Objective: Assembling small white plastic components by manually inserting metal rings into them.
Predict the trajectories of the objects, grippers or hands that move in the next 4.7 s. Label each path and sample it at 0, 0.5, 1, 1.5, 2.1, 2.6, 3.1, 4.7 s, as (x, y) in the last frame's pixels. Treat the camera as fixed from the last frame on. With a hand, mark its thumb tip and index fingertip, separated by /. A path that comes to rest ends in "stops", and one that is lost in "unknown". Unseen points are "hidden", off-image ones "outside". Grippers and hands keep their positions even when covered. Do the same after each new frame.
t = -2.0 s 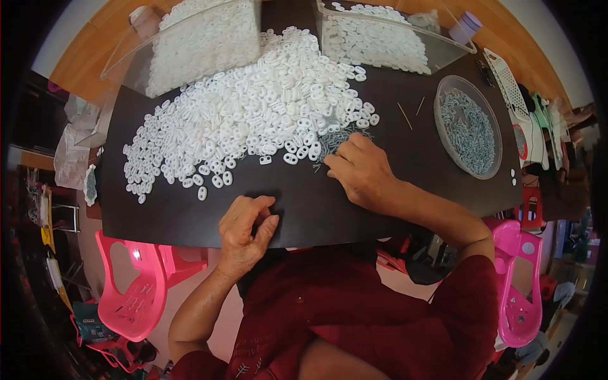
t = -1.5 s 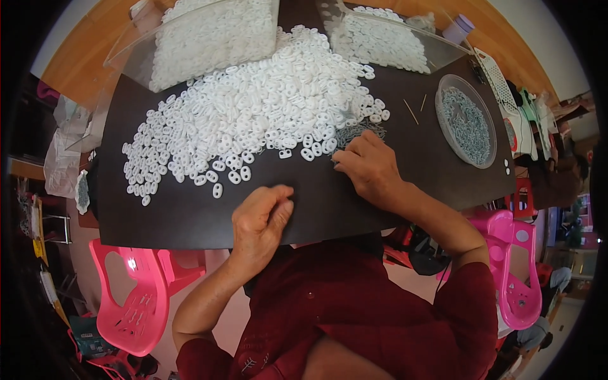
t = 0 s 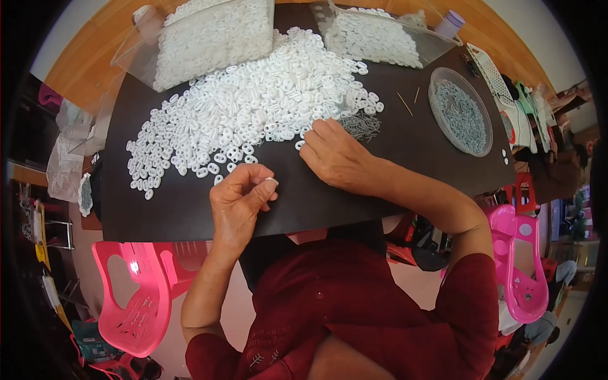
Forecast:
small white plastic insert: (272, 180) (272, 178) (274, 174) (280, 174) (279, 175) (282, 175) (278, 170) (264, 168)
small gray metal spring: hidden hidden hidden (287, 178) (286, 179) hidden hidden (274, 169)
left hand: (273, 181)/(271, 176) (271, 179)/(270, 173) (273, 173)/(272, 166) (278, 173)/(282, 170) (279, 175)/(283, 173) (281, 177)/(285, 172) (277, 171)/(282, 166) (260, 171)/(260, 156)
right hand: (319, 159)/(317, 156) (322, 152)/(324, 148) (313, 157)/(318, 156) (297, 179)/(299, 172) (293, 179)/(294, 170) (289, 178)/(288, 167) (289, 166)/(286, 158) (304, 154)/(297, 149)

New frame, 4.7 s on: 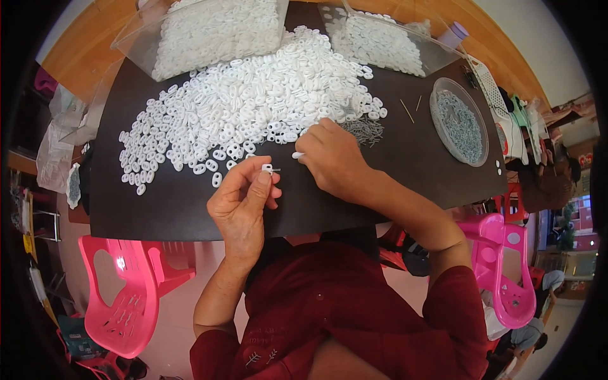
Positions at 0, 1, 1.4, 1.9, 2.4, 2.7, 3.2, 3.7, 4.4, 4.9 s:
white oval two-hole plastic shell: (298, 155) (287, 171) (287, 168) (284, 173) (282, 169) (287, 176) (283, 176) (283, 175) (279, 172) (281, 170)
left hand: (263, 172)/(263, 156) (273, 176)/(272, 161) (275, 178)/(274, 164) (278, 177)/(277, 161) (278, 175)/(274, 162) (280, 177)/(277, 163) (274, 173)/(273, 160) (269, 172)/(268, 162) (275, 179)/(275, 162) (270, 173)/(270, 157)
right hand: (306, 157)/(300, 150) (292, 171)/(287, 158) (296, 167)/(292, 156) (292, 171)/(288, 162) (291, 172)/(290, 160) (295, 180)/(288, 157) (291, 183)/(284, 161) (290, 180)/(287, 160) (289, 171)/(284, 163) (287, 180)/(280, 160)

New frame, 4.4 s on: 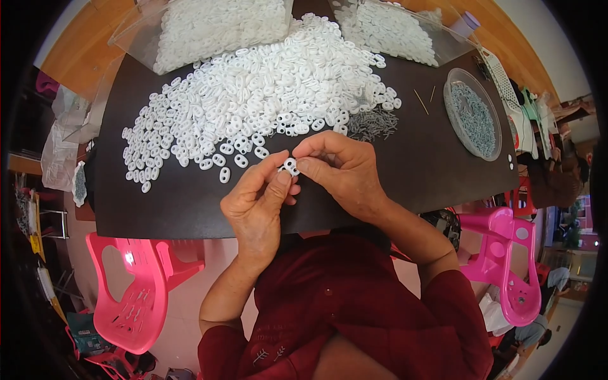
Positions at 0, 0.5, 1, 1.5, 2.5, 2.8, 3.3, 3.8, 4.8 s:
white oval two-hole plastic shell: (291, 166) (293, 164) (293, 169) (295, 170) (289, 172) (289, 171) (290, 177) (293, 179) hidden
left hand: (287, 173)/(286, 155) (282, 167)/(281, 150) (281, 171)/(283, 155) (285, 170)/(284, 152) (275, 175)/(276, 158) (273, 173)/(278, 158) (273, 179)/(278, 165) (277, 176)/(279, 166) (244, 179)/(243, 169)
right hand: (301, 165)/(297, 156) (299, 174)/(292, 154) (297, 181)/(293, 157) (298, 180)/(296, 152) (288, 183)/(292, 156) (287, 179)/(290, 157) (289, 181)/(293, 162) (290, 183)/(297, 168) outside

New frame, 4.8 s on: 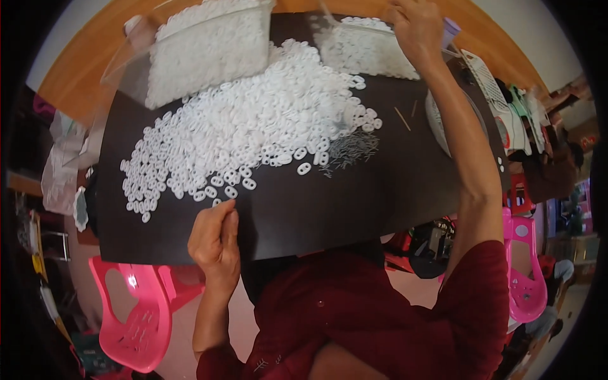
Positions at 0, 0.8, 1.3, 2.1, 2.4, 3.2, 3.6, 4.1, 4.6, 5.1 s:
small white plastic insert: hidden hidden hidden hidden hidden hidden (278, 183) (274, 195) (276, 204) (274, 204)
small gray metal spring: hidden hidden hidden hidden hidden hidden (296, 178) (283, 195) (283, 203) (276, 199)
left hand: (232, 214)/(230, 205) (257, 178)/(254, 177) (248, 181)/(248, 177) (237, 194)/(234, 185) (242, 195)/(239, 186) (274, 179)/(269, 175) (277, 188)/(274, 170) (279, 199)/(278, 195) (279, 207)/(275, 201) (274, 206)/(272, 201)
right hand: (395, 15)/(395, 8) (313, 162)/(307, 157) (293, 175)/(285, 172) (279, 174)/(272, 173) (279, 184)/(275, 183) (317, 173)/(315, 165) (304, 184)/(302, 173) (290, 196)/(288, 181) (288, 203)/(286, 188) (281, 201)/(279, 190)

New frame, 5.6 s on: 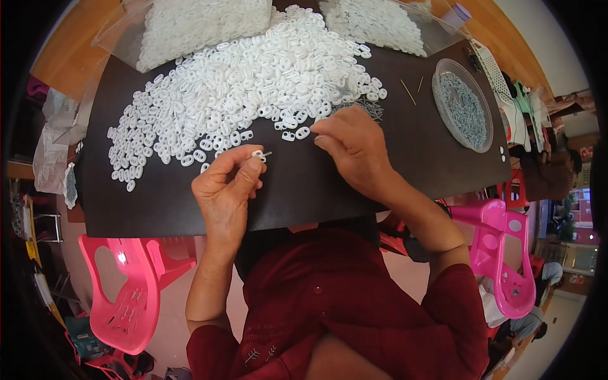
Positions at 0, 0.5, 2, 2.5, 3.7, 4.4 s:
small white plastic insert: (258, 156) (268, 156) (276, 163) (273, 161) (273, 154) (270, 161)
white oval two-hole plastic shell: (302, 133) (300, 141) (283, 149) (276, 152) (277, 157) (273, 164)
left hand: (257, 158)/(258, 149) (268, 157)/(269, 145) (278, 166)/(273, 142) (274, 164)/(270, 140) (266, 155)/(266, 139) (264, 169)/(261, 149)
right hand: (321, 138)/(315, 128) (307, 143)/(309, 136) (293, 147)/(286, 140) (286, 150)/(282, 143) (283, 169)/(278, 150) (275, 172)/(274, 150)

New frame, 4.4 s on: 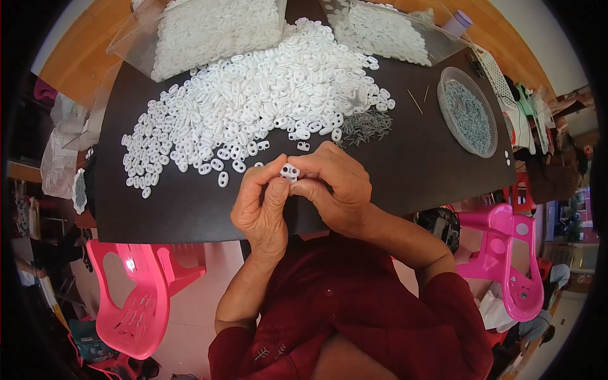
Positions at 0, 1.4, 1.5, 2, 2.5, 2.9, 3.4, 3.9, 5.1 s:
white oval two-hole plastic shell: (291, 173) (289, 181) (296, 179) outside (324, 131) (323, 125) outside hidden hidden
left hand: (282, 177)/(279, 159) (272, 182)/(276, 170) (275, 184)/(284, 167) (233, 171)/(231, 162) (272, 181)/(266, 167) (268, 182)/(264, 171) (284, 160)/(289, 147) (305, 158)/(306, 151) (292, 174)/(294, 168)
right hand: (292, 181)/(292, 160) (286, 189)/(291, 173) (298, 186)/(299, 175) outside (334, 140)/(322, 120) (333, 136)/(322, 116) outside (364, 114)/(358, 105) (346, 153)/(349, 150)

